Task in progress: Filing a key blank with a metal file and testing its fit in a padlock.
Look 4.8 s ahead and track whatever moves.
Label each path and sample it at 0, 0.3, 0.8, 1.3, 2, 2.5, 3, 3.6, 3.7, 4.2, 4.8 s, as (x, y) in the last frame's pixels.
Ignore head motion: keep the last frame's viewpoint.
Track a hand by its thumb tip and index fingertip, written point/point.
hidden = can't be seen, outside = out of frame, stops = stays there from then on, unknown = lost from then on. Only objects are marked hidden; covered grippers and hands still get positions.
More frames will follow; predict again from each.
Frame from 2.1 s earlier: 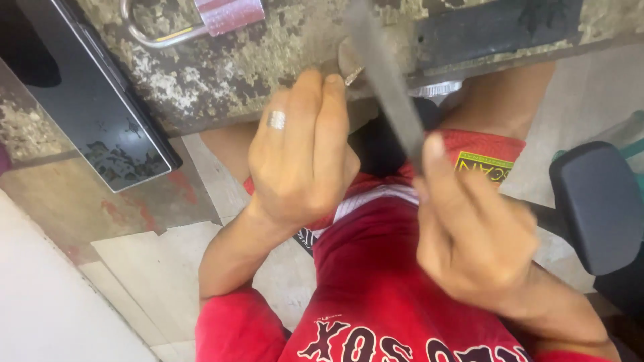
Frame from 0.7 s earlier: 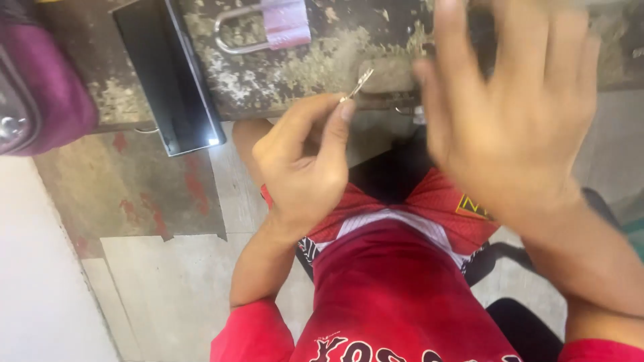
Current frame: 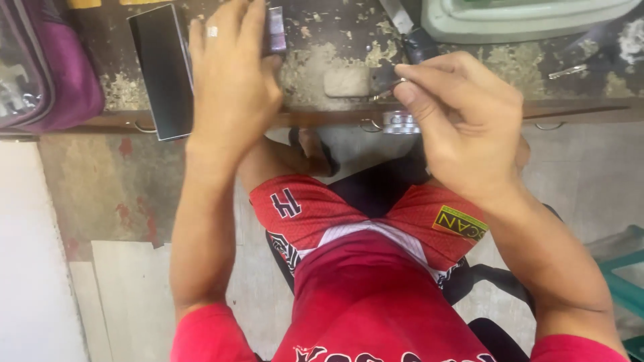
silver key blank: (391, 87) (412, 100) (425, 120) (427, 131) (399, 139) (409, 141) (391, 156) (381, 158) (376, 163) (377, 171) (370, 159)
pink-bodied padlock: (274, 30) (264, 40) (373, 135) (386, 136) (387, 137) (379, 141) (375, 154) (364, 157) (362, 158) (367, 160) (355, 161)
left hand: (270, 63)/(262, 1) (277, 53)/(257, 37) (388, 152)/(368, 108) (388, 146)/(373, 119) (382, 143)/(382, 132) (384, 153)/(373, 121) (360, 153)/(366, 144) (343, 153)/(361, 143) (349, 151)/(357, 150) (352, 163)/(359, 158) (334, 155)/(354, 149)
right hand: (400, 84)/(399, 69) (437, 82)/(440, 82) (453, 100)/(456, 104) (443, 126)/(452, 128) (409, 131)/(418, 143) (408, 158)/(408, 125) (394, 162)/(407, 156) (378, 175)/(390, 146) (370, 179)/(388, 149) (367, 185)/(388, 163) (374, 162)/(377, 157)

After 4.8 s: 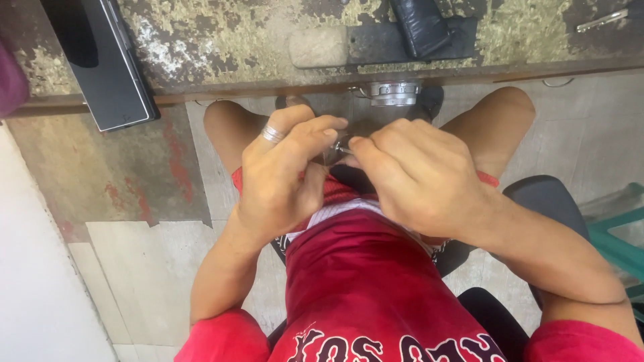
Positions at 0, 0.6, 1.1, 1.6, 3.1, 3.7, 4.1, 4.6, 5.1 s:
silver key blank: (346, 150) (343, 159) (359, 159) (337, 171) (360, 162) (349, 143) (370, 158) (415, 76) (388, 94)
pink-bodied padlock: (330, 151) (329, 165) (303, 170) (327, 171) (345, 153) (340, 144) (352, 158) (222, 51) (189, 52)
left hand: (306, 143)/(327, 138) (339, 165)/(332, 148) (315, 176)/(295, 160) (311, 160)/(322, 158) (337, 157)/(334, 148) (325, 134)/(330, 130) (331, 151)/(343, 145) (176, 58)/(208, 34) (241, 25)/(226, 29)
right hand: (351, 153)/(356, 146) (351, 162)/(357, 164) (377, 168)/(373, 157) (386, 177)/(349, 171) (347, 184)/(367, 146) (379, 140)/(356, 136) (374, 163)/(378, 156) (446, 93)/(430, 83) (424, 101)/(409, 95)

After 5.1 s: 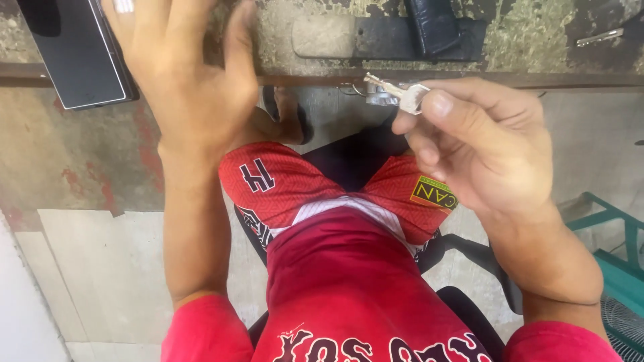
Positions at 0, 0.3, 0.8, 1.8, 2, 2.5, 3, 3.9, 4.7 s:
silver key blank: (396, 92) (364, 110) (358, 144) (357, 147) (359, 150) (353, 155) (349, 151) (345, 151) (340, 149)
pink-bodied padlock: (184, 24) (159, 22) hidden hidden hidden hidden hidden hidden hidden
left hand: (241, 1)/(225, 4) (346, 136)/(341, 110) (326, 155)/(325, 147) (325, 163)/(322, 153) (324, 161)/(321, 151) (323, 153)/(320, 144) (316, 159)/(312, 147) (314, 160)/(310, 149) (319, 166)/(315, 154)
right hand: (433, 101)/(418, 94) (396, 123)/(379, 109) (388, 141)/(377, 131) (371, 158)/(379, 120) (369, 161)/(383, 124) (365, 166)/(380, 142) (364, 154)/(374, 129) (354, 156)/(366, 128) (343, 153)/(350, 123)

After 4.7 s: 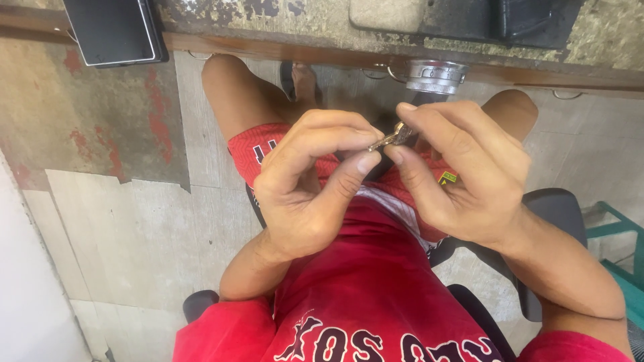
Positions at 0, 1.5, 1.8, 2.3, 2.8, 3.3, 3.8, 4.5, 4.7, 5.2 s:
silver key blank: (392, 138) (399, 160) (404, 166) (402, 160) (399, 156) (399, 152) (399, 147) stops
left hand: (370, 155)/(368, 141) (371, 171)/(364, 162) (368, 171)/(364, 162) (368, 164)/(363, 153) (366, 160)/(360, 147) (366, 155)/(362, 145) (366, 151)/(361, 140) (367, 139)/(365, 126) (367, 141)/(363, 125) (364, 147)/(360, 131)
right hand: (391, 142)/(405, 109) (405, 154)/(421, 127) (412, 161)/(430, 140) (407, 160)/(427, 134) (401, 160)/(422, 131) (409, 148)/(423, 131) (407, 146)/(425, 125) (405, 150)/(426, 126) (401, 156)/(424, 125) (402, 155)/(420, 128)

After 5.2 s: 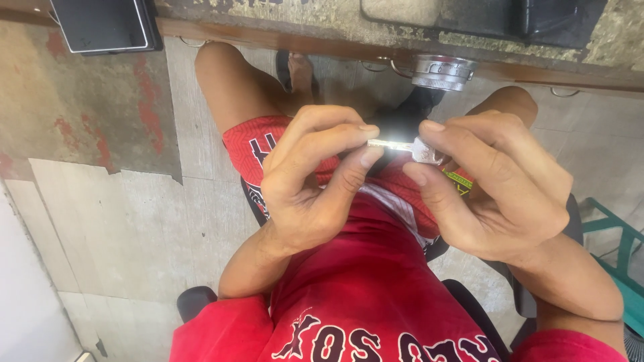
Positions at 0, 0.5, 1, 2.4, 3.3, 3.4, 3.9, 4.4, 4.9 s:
silver key blank: (406, 147) (401, 149) (395, 151) (384, 148) (382, 143) (381, 143) (378, 149) (378, 156) (373, 168)
left hand: (372, 149)/(369, 132) (369, 153)/(365, 142) (365, 150)/(366, 140) (359, 151)/(364, 138) (357, 142)/(361, 127) (356, 143)/(360, 128) (354, 157)/(356, 137) (354, 158)/(357, 142) (362, 149)/(373, 134)
right hand: (410, 157)/(431, 130) (409, 147)/(429, 127) (423, 143)/(421, 148) (405, 137)/(413, 143) (393, 147)/(407, 145) (393, 144)/(406, 145) (391, 145)/(401, 145) (388, 160)/(401, 153) (363, 184)/(380, 174)

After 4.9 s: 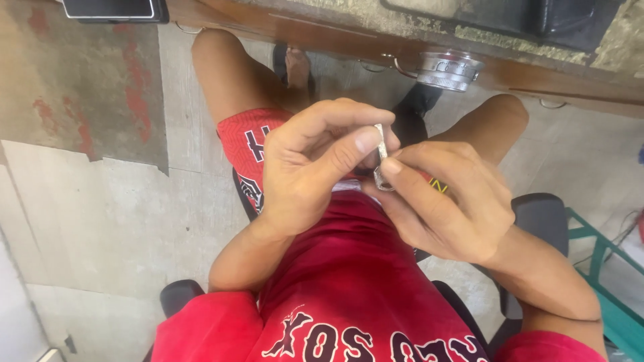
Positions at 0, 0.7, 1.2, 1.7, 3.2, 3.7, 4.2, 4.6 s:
flat metal file with black handle: (567, 17) (567, 17) (567, 17) (567, 17) outside (508, 97) (476, 93) (462, 99)
silver key blank: (382, 157) (404, 133) (418, 117) hidden hidden outside outside outside
left hand: (374, 136)/(386, 121) (386, 146)/(406, 112) (396, 126)/(412, 108) outside unknown
right hand: (370, 175)/(390, 163) (392, 154)/(399, 157) (416, 135)/(406, 126) (553, 64)/(575, 41) (618, 14)/outside (508, 136)/(537, 136) (490, 144)/(491, 109) (473, 144)/(496, 109)

